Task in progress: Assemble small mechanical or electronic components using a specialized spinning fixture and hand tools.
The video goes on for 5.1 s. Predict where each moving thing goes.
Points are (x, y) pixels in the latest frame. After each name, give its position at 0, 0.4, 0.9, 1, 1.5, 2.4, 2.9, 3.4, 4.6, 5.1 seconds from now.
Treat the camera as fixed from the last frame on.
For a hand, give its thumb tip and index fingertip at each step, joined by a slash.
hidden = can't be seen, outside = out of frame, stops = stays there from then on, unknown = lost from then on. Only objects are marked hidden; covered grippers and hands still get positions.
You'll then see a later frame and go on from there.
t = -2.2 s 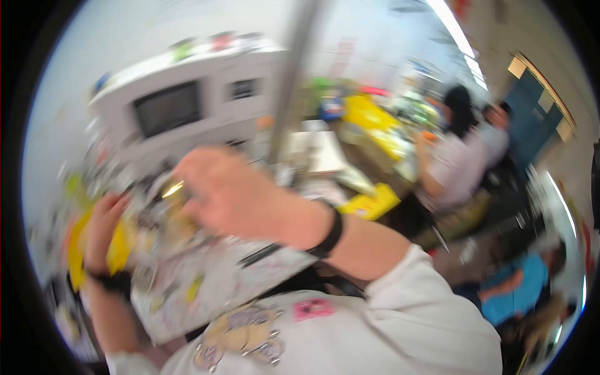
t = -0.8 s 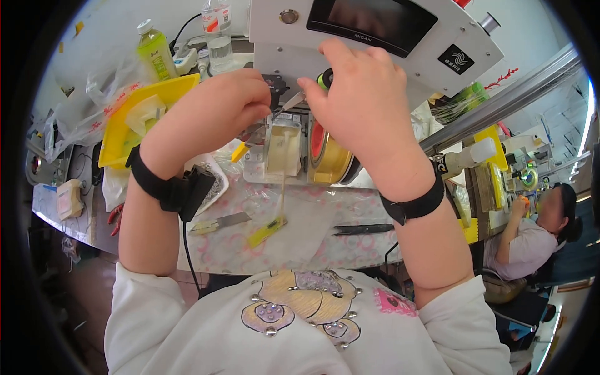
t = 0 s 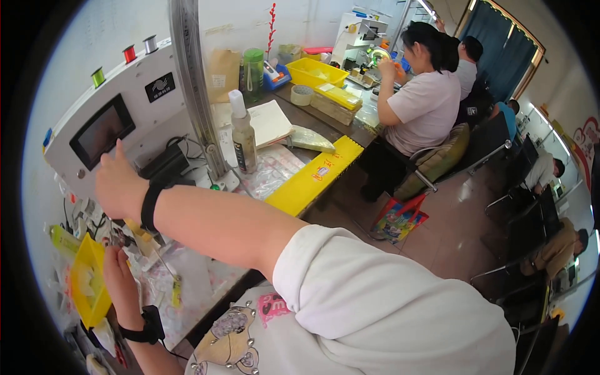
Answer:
thin wooden stick: (155, 266) (155, 266) (155, 266) (155, 266) (155, 266) (155, 266) (164, 268) (174, 270) hidden hidden
left hand: (119, 248)/(120, 252) (152, 301)/(150, 299) (141, 292)/(138, 283) (113, 277)/(111, 269) (117, 226)/(125, 225) (116, 258)/(114, 257) (143, 265)/(135, 261) (137, 265)/(130, 259) stops
right hand: (113, 195)/(114, 187) (137, 256)/(139, 249) (133, 244)/(133, 249) (133, 244)/(133, 249) (135, 236)/(136, 240) (164, 268)/(152, 262) (184, 261)/(170, 259) (172, 261)/(153, 254) (181, 256)/(162, 249) (248, 206)/(232, 181)

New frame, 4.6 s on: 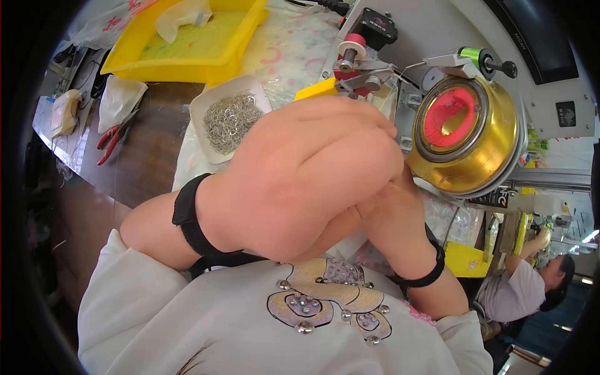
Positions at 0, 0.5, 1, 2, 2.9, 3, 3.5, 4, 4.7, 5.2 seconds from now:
left hand: (368, 169)/(388, 170) (365, 168)/(377, 170) (354, 164)/(367, 159) (312, 6)/(313, 16) (314, 8)/(311, 21) (315, 8)/(311, 22) (311, 8)/(305, 26) stops
right hand: (367, 189)/(363, 153) (440, 224)/(462, 198) (434, 240)/(466, 214) (406, 253)/(428, 228) (408, 258)/(426, 233) stops

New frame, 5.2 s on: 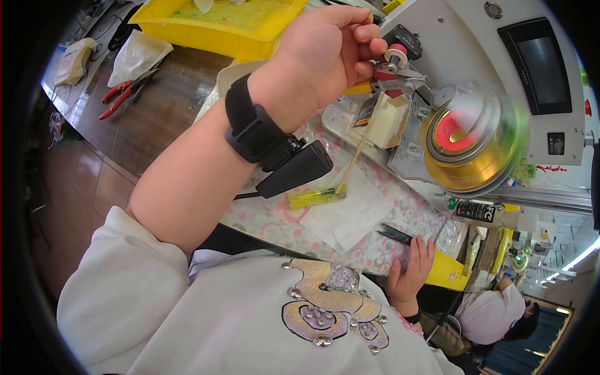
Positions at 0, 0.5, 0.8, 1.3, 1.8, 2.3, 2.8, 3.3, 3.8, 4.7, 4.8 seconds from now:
black thread snips: (397, 234) (397, 234) (397, 234) (397, 234) (397, 234) (397, 234) (397, 234) (397, 234) (400, 237) (587, 230) (583, 174)
left hand: (357, 10)/(356, 27) (357, 10)/(354, 29) (364, 14)/(362, 23) (364, 12)/(364, 22) (364, 13)/(365, 23) (362, 13)/(358, 26) (349, 8)/(348, 22) (376, 61)/(372, 56) (427, 117)/(420, 110) (383, 144)/(403, 137) (389, 150)/(405, 141)

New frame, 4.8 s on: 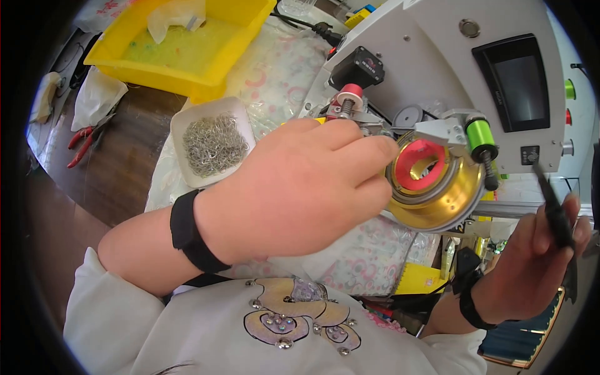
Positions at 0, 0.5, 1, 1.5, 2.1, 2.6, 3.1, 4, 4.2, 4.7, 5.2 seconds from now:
black thread snips: (557, 220) (477, 180) (458, 153) (481, 148) (493, 249) (390, 254) hidden hidden hidden hidden (389, 251)
small metal fish hook: hidden (391, 123) hidden hidden hidden hidden hidden (370, 124) (374, 123) (383, 127) (386, 136)
left hand: (345, 195)/(361, 186) (351, 202)/(361, 184) (368, 198)/(376, 178) (372, 202)/(379, 181) (343, 187)/(361, 179) outside (289, 26)/(307, 20) (312, 131)/(306, 113) (336, 118)/(349, 87) (370, 117)/(370, 111) (345, 140)/(359, 140)
right hand: (564, 259)/(573, 238) (538, 225)/(549, 174) (534, 224)/(542, 185) (543, 234)/(547, 216) (475, 299)/(494, 260) (406, 265)/(408, 257) (347, 223)/(334, 187) (384, 119)/(374, 116) (384, 120)/(375, 118) (380, 124)/(366, 118) (379, 223)/(364, 217)

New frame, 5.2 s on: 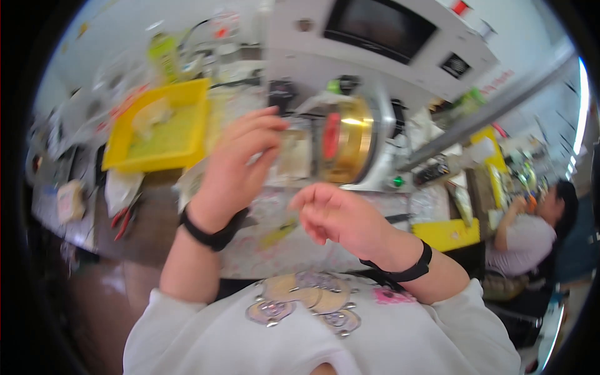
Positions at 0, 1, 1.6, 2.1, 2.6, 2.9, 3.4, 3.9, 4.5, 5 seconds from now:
black thread snips: (397, 218) (397, 218) (397, 218) (397, 218) (397, 218) (397, 218) (397, 218) (397, 218) (377, 226) (437, 169)
small glue bottle with blue nozzle: (480, 151) (451, 170) (324, 140) (286, 153) (236, 184) (238, 191) (502, 187) (497, 153) (445, 162) hidden
left hand: (268, 150)/(272, 146) (267, 145)/(270, 145) (272, 145)/(272, 138) (265, 140)/(266, 135) (260, 136)/(263, 132) (253, 136)/(257, 133) (264, 139)/(270, 138) (255, 142)/(259, 144) (266, 141)/(270, 138) (270, 143)/(273, 142)
right hand: (320, 192)/(310, 193) (524, 210)/(496, 128) (385, 147)/(387, 86) (370, 175)/(367, 110) (355, 217)/(345, 176) (330, 202)/(354, 131) (557, 216)/(543, 168) (496, 140)/(501, 139) (394, 229)/(387, 219) (441, 187)/(453, 159)

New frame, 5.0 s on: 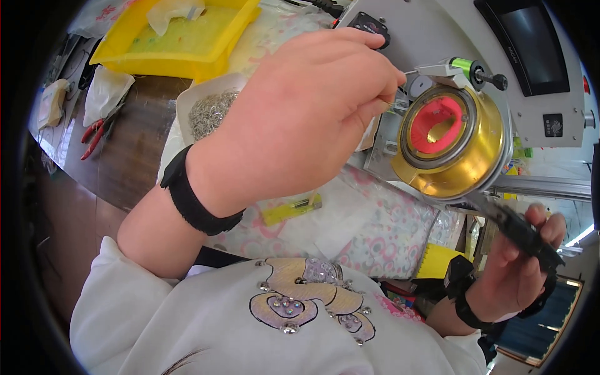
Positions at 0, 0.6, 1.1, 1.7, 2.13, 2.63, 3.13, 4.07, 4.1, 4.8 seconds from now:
black thread snips: (520, 232) (481, 168) (471, 162) (515, 189) (478, 169) (473, 169) (468, 162) (494, 174) (488, 171) (465, 161)
left hand: (364, 94)/(375, 96) (364, 100)/(375, 100) (364, 103)/(372, 102) (366, 109)/(371, 106) (369, 104)/(373, 99) (376, 107)/(377, 100) (368, 116)/(368, 105) (367, 109)/(363, 106) (369, 106)/(366, 103) (367, 117)/(365, 107)
right hand: (529, 265)/(540, 234) (508, 213)/(523, 168) (504, 228)/(526, 173) (537, 264)/(546, 203) (509, 207)/(523, 172) (501, 211)/(518, 170) (498, 217)/(518, 168) (512, 247)/(540, 187) (505, 239)/(535, 184) (459, 218)/(500, 169)

